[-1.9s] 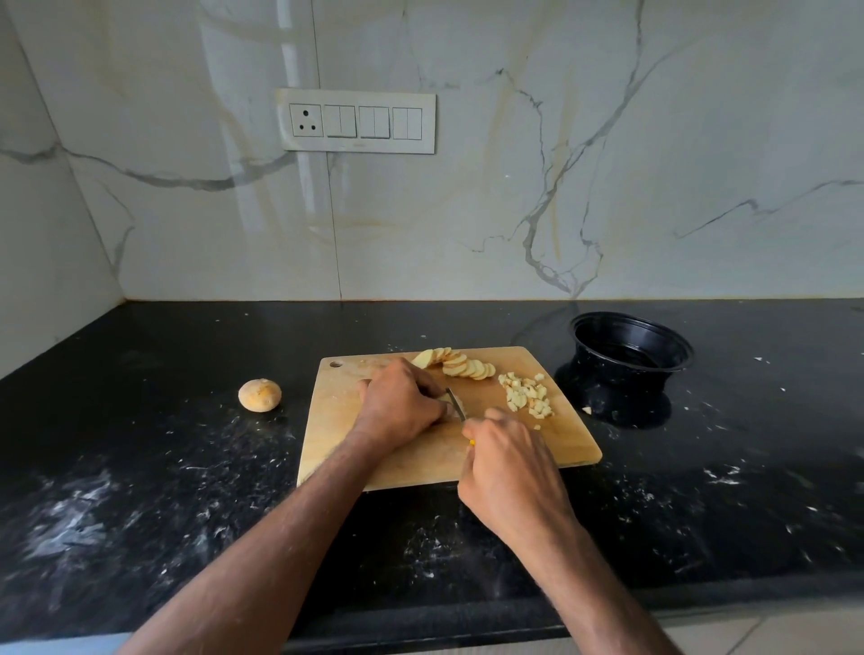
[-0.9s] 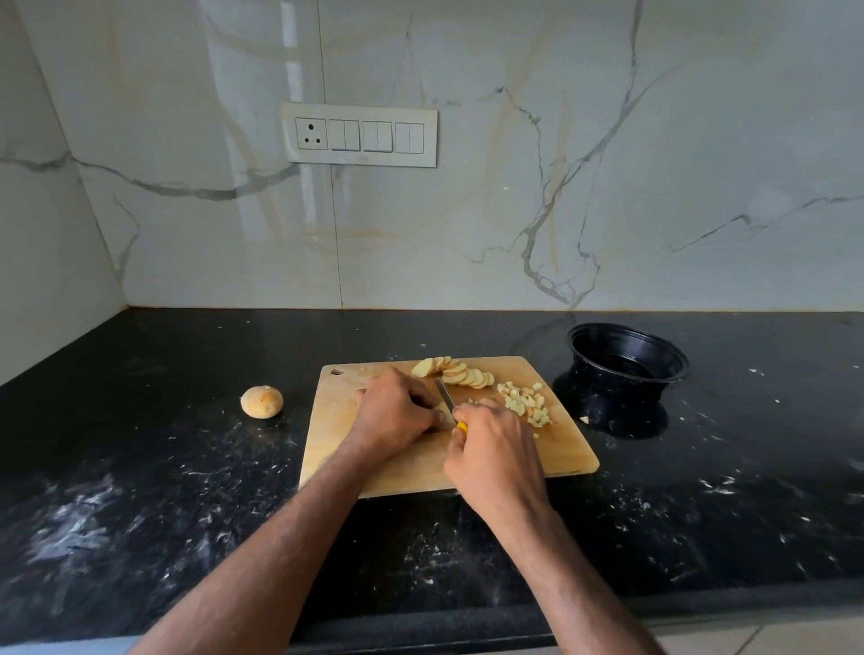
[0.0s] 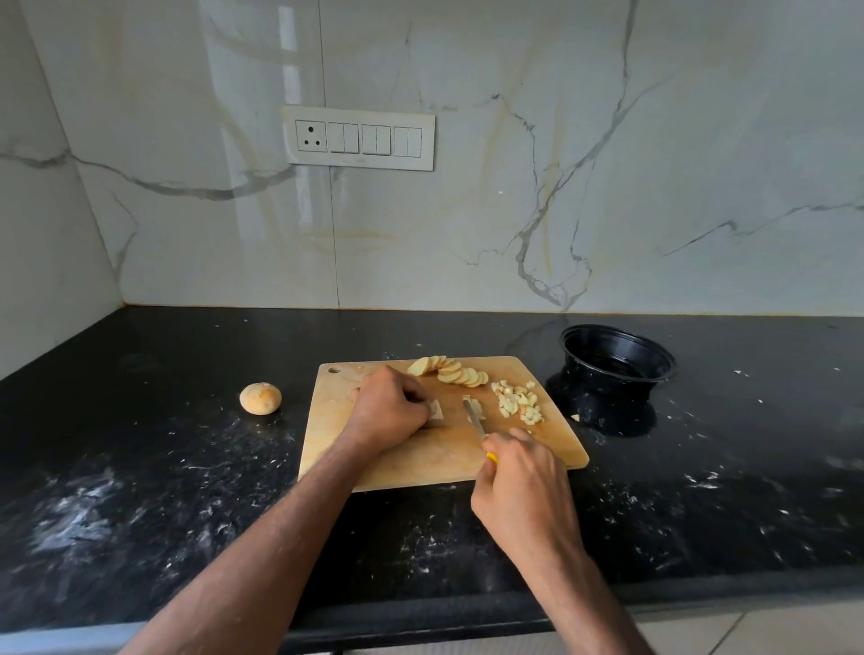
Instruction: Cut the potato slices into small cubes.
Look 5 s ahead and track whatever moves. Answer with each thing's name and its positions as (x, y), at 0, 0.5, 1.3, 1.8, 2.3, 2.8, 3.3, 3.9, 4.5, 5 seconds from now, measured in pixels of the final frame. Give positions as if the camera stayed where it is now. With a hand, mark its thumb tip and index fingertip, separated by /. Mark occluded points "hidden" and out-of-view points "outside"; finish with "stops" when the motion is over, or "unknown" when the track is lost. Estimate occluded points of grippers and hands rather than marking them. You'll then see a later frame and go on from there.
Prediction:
yellow-handled knife: (482, 435) (445, 412) (455, 438) (437, 431) (480, 423) (507, 428) (457, 404) (461, 411) (457, 415) (453, 419)
potato slice: (432, 411) (434, 412) (434, 412) (438, 408) (487, 402) hidden hidden hidden hidden hidden
potato slice: hidden hidden hidden hidden hidden hidden (392, 380) (422, 413) (427, 417) (433, 417)
left hand: (435, 408)/(438, 404) (432, 415)/(431, 413) (433, 412)/(432, 407) (409, 385)/(416, 396) (411, 388)/(418, 395) (408, 384)/(417, 389) (381, 377)/(391, 367) (414, 391)/(423, 393) (440, 410)/(430, 406) (439, 406)/(425, 403)
right hand: (487, 455)/(479, 434) (446, 425)/(442, 404) (465, 457)/(451, 440) (441, 451)/(432, 430) (486, 437)/(479, 413) (511, 442)/(504, 425) (459, 416)/(455, 395) (465, 424)/(462, 407) (461, 427)/(456, 409) (454, 429)/(450, 413)

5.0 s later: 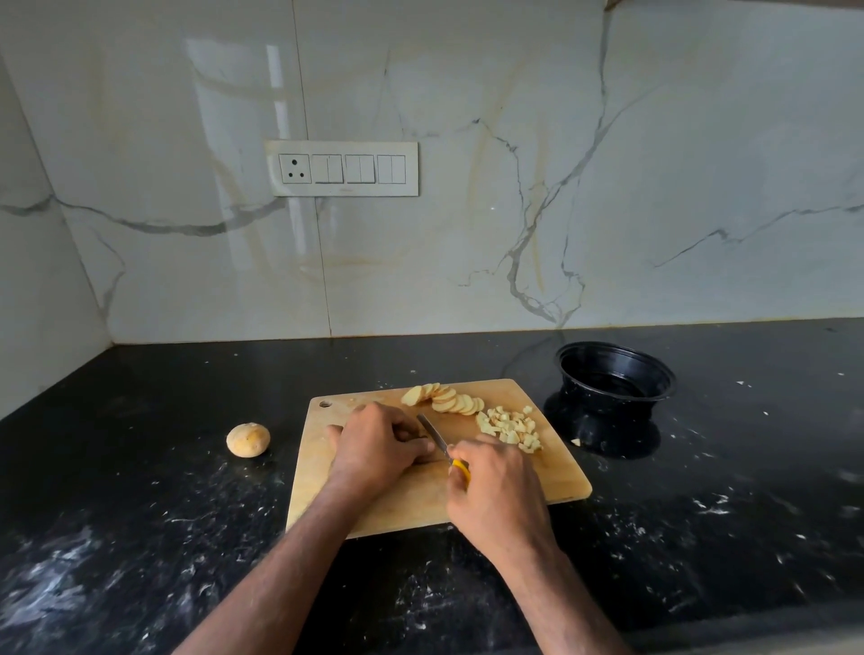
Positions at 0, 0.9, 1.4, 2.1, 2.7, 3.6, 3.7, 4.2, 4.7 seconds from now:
yellow-handled knife: (448, 452) (445, 453) (452, 449) (446, 452) (457, 473) (449, 464) (449, 464) (447, 461) (440, 459)
right hand: (449, 464)/(444, 446) (445, 462)/(438, 444) (452, 458)/(445, 437) (453, 464)/(447, 468) (462, 490)/(451, 476) (451, 475)/(445, 460) (449, 475)/(443, 460) (445, 475)/(442, 458) (449, 475)/(436, 454)

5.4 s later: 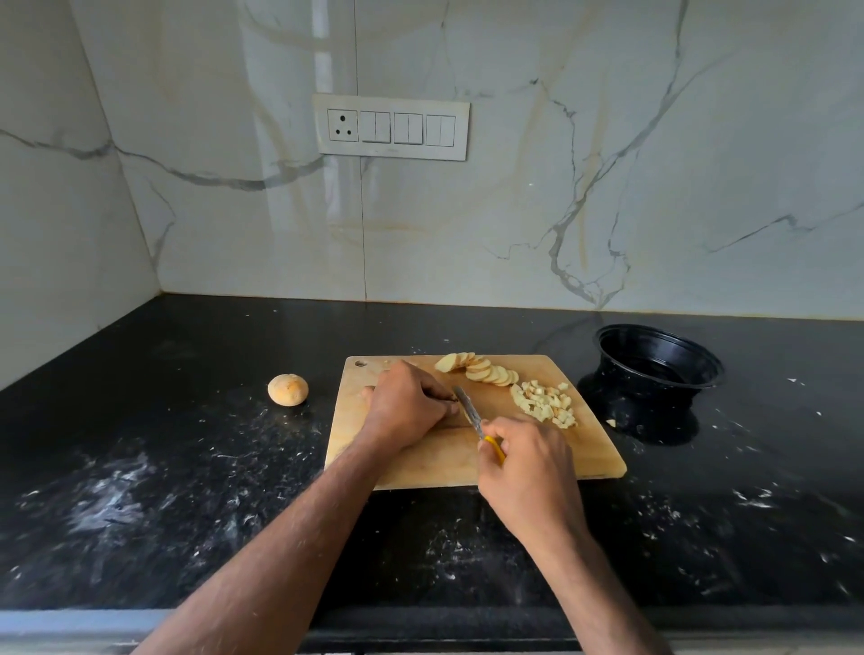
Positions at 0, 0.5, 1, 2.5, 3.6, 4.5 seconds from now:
yellow-handled knife: (481, 428) (478, 425) (476, 424) (499, 420) (504, 429) (491, 432)
right hand: (481, 439)/(477, 424) (477, 441)/(473, 423) (475, 438)/(471, 418) (489, 427)/(497, 408) (495, 435)/(500, 417) (485, 441)/(490, 434)

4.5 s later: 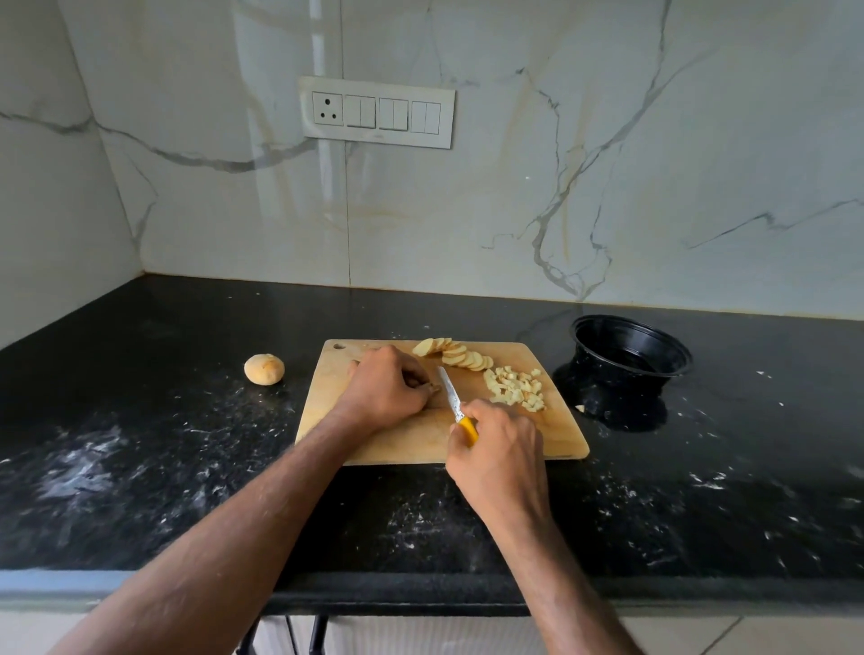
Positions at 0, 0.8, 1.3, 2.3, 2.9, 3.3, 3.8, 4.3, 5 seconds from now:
yellow-handled knife: (460, 415) (470, 418) (470, 417) (449, 412) (466, 414) (444, 409) (441, 407) (450, 429) (452, 432)
left hand: (428, 387)/(434, 385) (425, 391)/(435, 383) (424, 393)/(433, 389) (425, 391)/(432, 389) (426, 394)/(430, 383) (420, 391)/(420, 397) (422, 388)/(425, 392) (425, 387)/(428, 386) (406, 371)/(417, 372)
right hand: (454, 423)/(459, 417) (468, 427)/(467, 404) (469, 426)/(469, 404) (453, 426)/(447, 407) (467, 427)/(460, 411) (444, 425)/(441, 407) (447, 423)/(439, 404) (453, 438)/(445, 424) (454, 445)/(448, 433)

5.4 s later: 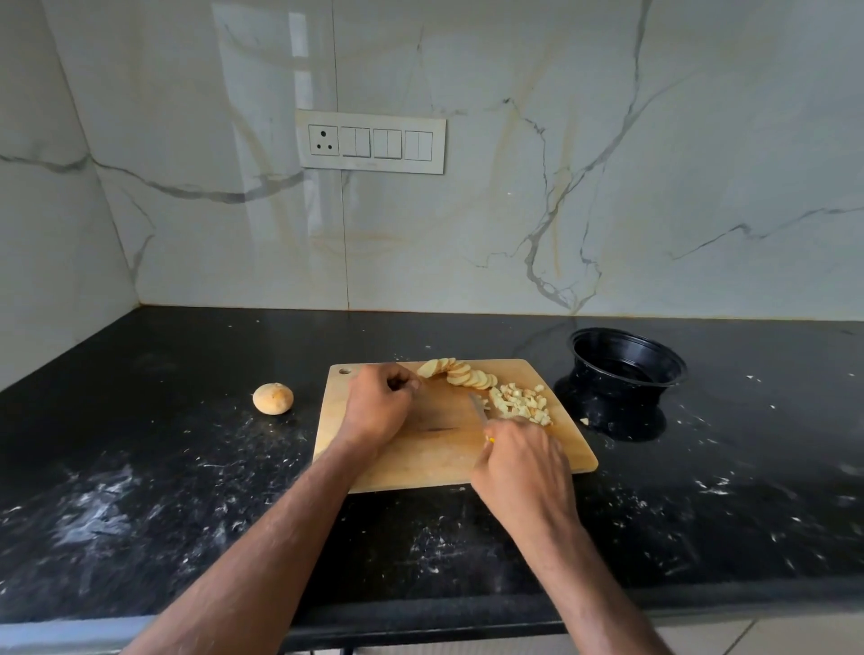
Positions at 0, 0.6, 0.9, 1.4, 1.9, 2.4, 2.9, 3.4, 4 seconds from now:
yellow-handled knife: (486, 424) (493, 397) (492, 410) (493, 412) (473, 426) (476, 419) (459, 418) (449, 415) (478, 461)
potato slice: hidden hidden (435, 371) (424, 388) (438, 410) stops
left hand: (411, 381)/(422, 382) (426, 385)/(429, 376) (443, 375)/(443, 344) (427, 392)/(431, 381) (451, 411)/(422, 410) (450, 408)/(427, 413) (442, 412)/(424, 416) (435, 412)/(410, 420) (442, 410)/(429, 420)
right hand: (488, 440)/(483, 423) (497, 412)/(491, 393) (493, 422)/(491, 403) (495, 426)/(493, 409) (473, 434)/(472, 408) (478, 431)/(477, 409) (463, 431)/(458, 427) (453, 430)/(448, 422) (490, 473)/(479, 470)

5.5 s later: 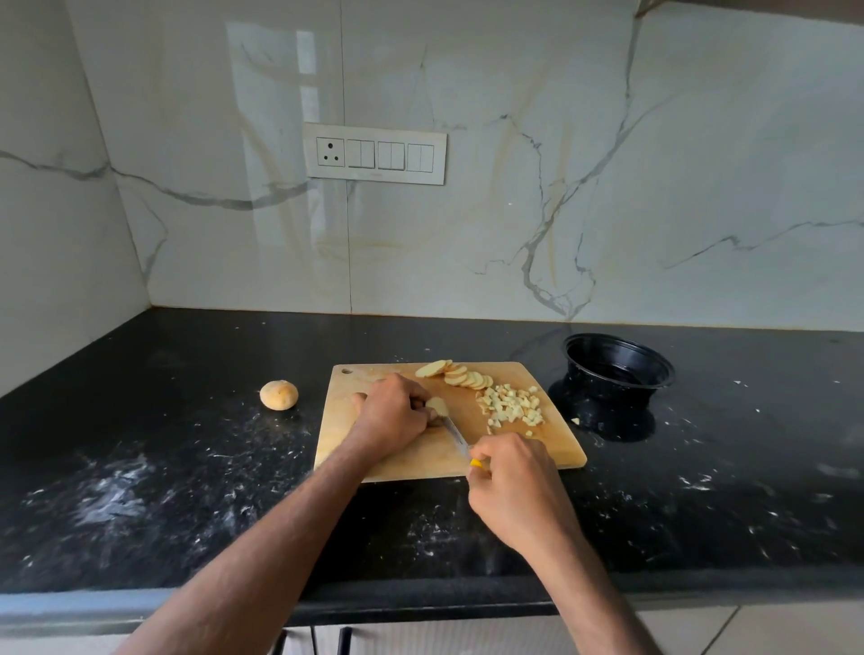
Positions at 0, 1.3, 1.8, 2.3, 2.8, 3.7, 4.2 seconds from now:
yellow-handled knife: (467, 451) (448, 433) (454, 415) (443, 419) (442, 427) (479, 418) (477, 418)
left hand: (433, 405)/(432, 397) (429, 407)/(429, 402) (431, 411)/(428, 404) (424, 411)/(429, 411) (427, 409)/(431, 407) (447, 403)/(429, 407) (436, 406)/(452, 383)
right hand: (480, 463)/(478, 466) (449, 446)/(443, 441) (456, 419)/(451, 415) (446, 430)/(440, 428) (440, 435)/(437, 427) (480, 425)/(477, 412) (480, 424)/(477, 407)

